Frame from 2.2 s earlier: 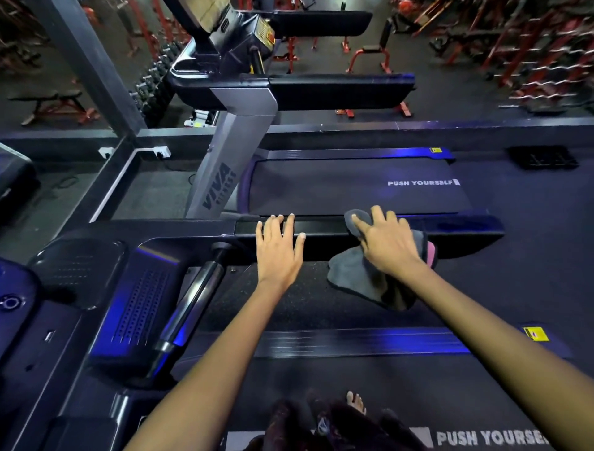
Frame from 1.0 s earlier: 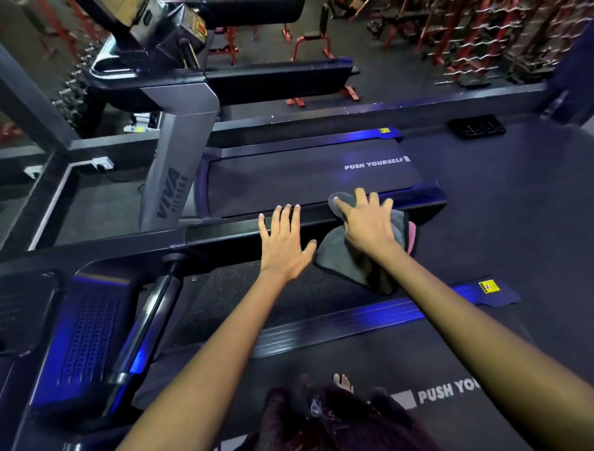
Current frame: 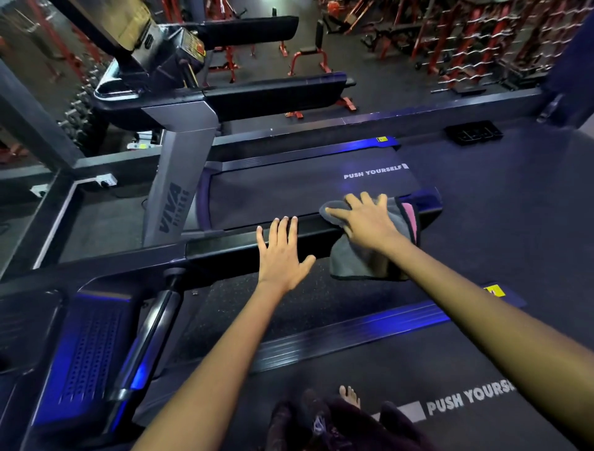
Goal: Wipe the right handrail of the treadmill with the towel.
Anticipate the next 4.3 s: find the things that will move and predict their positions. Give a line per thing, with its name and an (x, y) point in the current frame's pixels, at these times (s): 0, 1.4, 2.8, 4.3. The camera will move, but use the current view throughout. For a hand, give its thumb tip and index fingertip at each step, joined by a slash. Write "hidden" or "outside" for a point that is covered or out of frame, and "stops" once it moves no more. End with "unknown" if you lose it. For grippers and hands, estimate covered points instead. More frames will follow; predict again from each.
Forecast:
grey and pink towel: (367, 249) (377, 275) (421, 254) (436, 252)
left hand: (311, 251)/(291, 214) (319, 251)/(291, 213) (354, 251)/(330, 208) (387, 255)/(368, 205)
right hand: (344, 221)/(329, 203) (358, 245)/(357, 207) (406, 223)/(408, 194) (436, 219)/(429, 189)

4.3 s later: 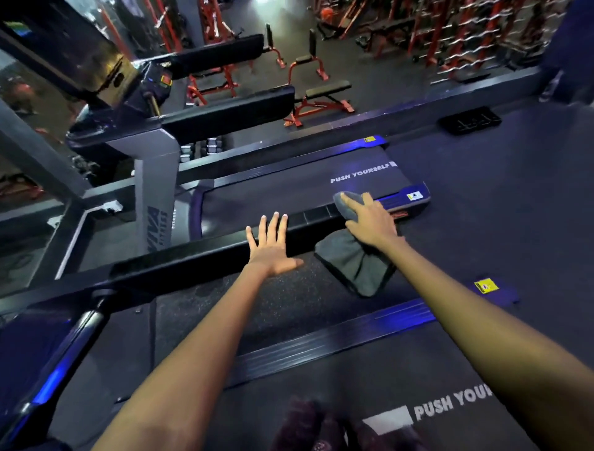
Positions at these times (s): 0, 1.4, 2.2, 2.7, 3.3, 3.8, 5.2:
grey and pink towel: (354, 254) (343, 261) (343, 261) (352, 254) (370, 239) (337, 253) (270, 261)
left hand: (303, 261)/(283, 215) (337, 247)/(313, 204) (332, 238)/(313, 204) (324, 233)/(313, 204) (284, 242)/(280, 215) (283, 255)/(276, 215) (252, 255)/(268, 224)
right hand: (349, 222)/(343, 193) (352, 228)/(352, 218) (350, 230)/(348, 220) (357, 218)/(354, 208) (345, 217)/(334, 203) (315, 229)/(322, 205) (278, 252)/(294, 249)

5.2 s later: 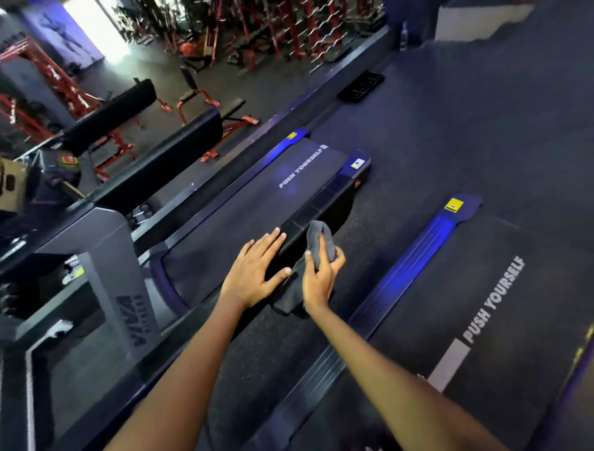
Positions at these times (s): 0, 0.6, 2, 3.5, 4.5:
grey and pink towel: (302, 268) (305, 266) (328, 241) (317, 251) (283, 288)
left hand: (292, 266)/(283, 233) (293, 268)/(284, 232) (292, 265)/(285, 231) (291, 266)/(283, 232) (239, 333)/(203, 301)
right hand: (306, 254)/(316, 244) (311, 241)/(322, 232) (346, 208)/(358, 202) (331, 223)/(345, 214) (293, 254)/(306, 236)

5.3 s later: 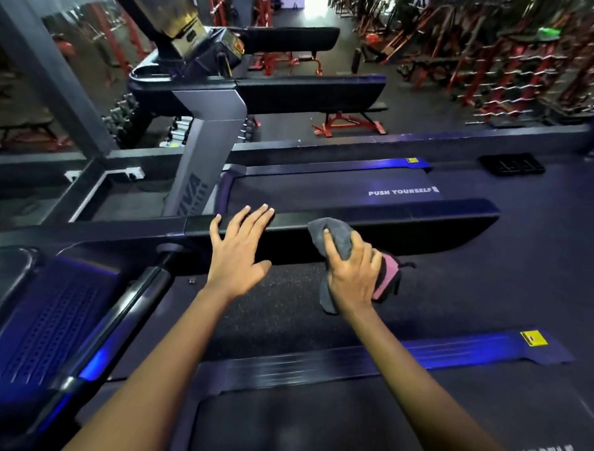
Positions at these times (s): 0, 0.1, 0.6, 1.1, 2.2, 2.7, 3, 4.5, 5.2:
grey and pink towel: (351, 262) (358, 271) (366, 280) (362, 275) (331, 264) (311, 261) (314, 273) (277, 266) (229, 289)
left hand: (268, 257)/(269, 206) (273, 258)/(268, 209) (274, 258)/(268, 213) (272, 257)/(269, 211) (216, 268)/(215, 211) (208, 271)/(209, 213) (203, 270)/(210, 214) (174, 267)/(181, 195) (168, 270)/(134, 217)
right hand: (339, 251)/(327, 229) (347, 263)/(328, 244) (351, 268)/(330, 257) (346, 264)/(328, 252) (312, 239)/(293, 230) (288, 235)/(269, 227) (282, 255)/(263, 248) (238, 254)/(227, 246) (192, 259)/(176, 245)

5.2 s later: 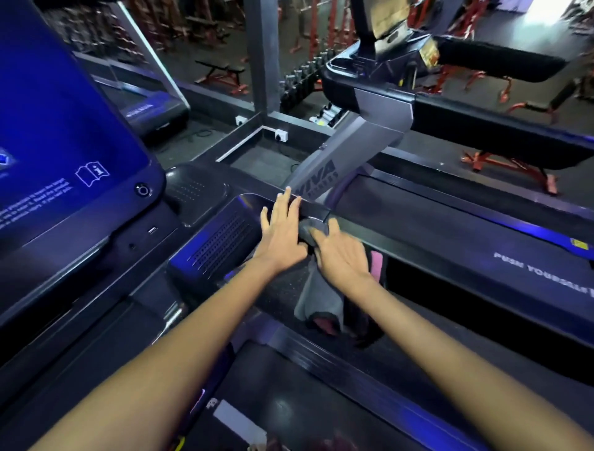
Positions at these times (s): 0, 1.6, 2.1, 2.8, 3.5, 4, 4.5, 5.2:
grey and pink towel: (334, 284) (319, 315) (324, 288) (312, 290) (294, 279) (274, 263) (283, 262) (303, 287)
left hand: (300, 245)/(296, 195) (245, 303)/(254, 245) (257, 309)/(237, 254) (260, 316)/(232, 264) (253, 324)/(211, 278) (258, 328)/(216, 286) (260, 334)/(218, 289) (264, 309)/(221, 262)
right hand: (319, 245)/(312, 228) (314, 265)/(306, 265) (305, 235)/(297, 227) (278, 250)/(260, 237) (252, 259)/(224, 265) (225, 264)/(210, 271) (244, 256)/(229, 273) (296, 245)/(288, 227)

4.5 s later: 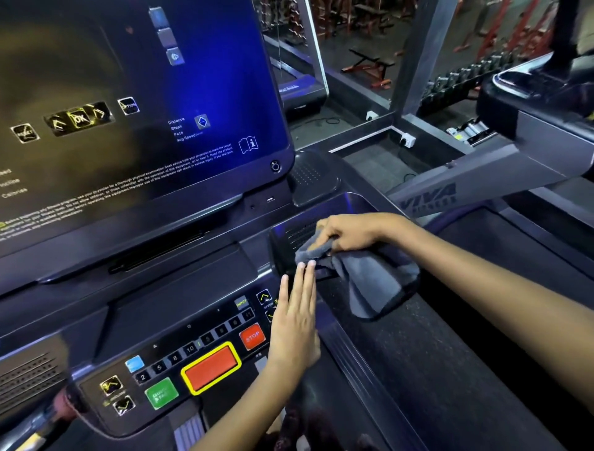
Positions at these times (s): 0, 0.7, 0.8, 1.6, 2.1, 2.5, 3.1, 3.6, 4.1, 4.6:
grey and pink towel: (365, 268) (374, 299) (378, 296) (394, 301) (374, 308) (372, 306) (390, 305) (448, 261) (391, 177) (363, 179)
left hand: (321, 319)/(303, 267) (333, 301)/(313, 246) (330, 301)/(313, 246) (320, 302)/(312, 248) (315, 302)/(310, 248) (316, 302)/(310, 249) (321, 304)/(310, 250) (332, 285)/(313, 261) (337, 279)/(309, 255) (339, 260)/(310, 270)
right hand: (333, 248)/(315, 257) (383, 257)/(382, 238) (386, 250)/(388, 237) (392, 270)/(386, 245) (375, 280)/(372, 247) (374, 271)/(364, 242) (398, 261)/(397, 241) (414, 210)/(418, 198) (381, 192)/(378, 198) (378, 222)/(376, 217)

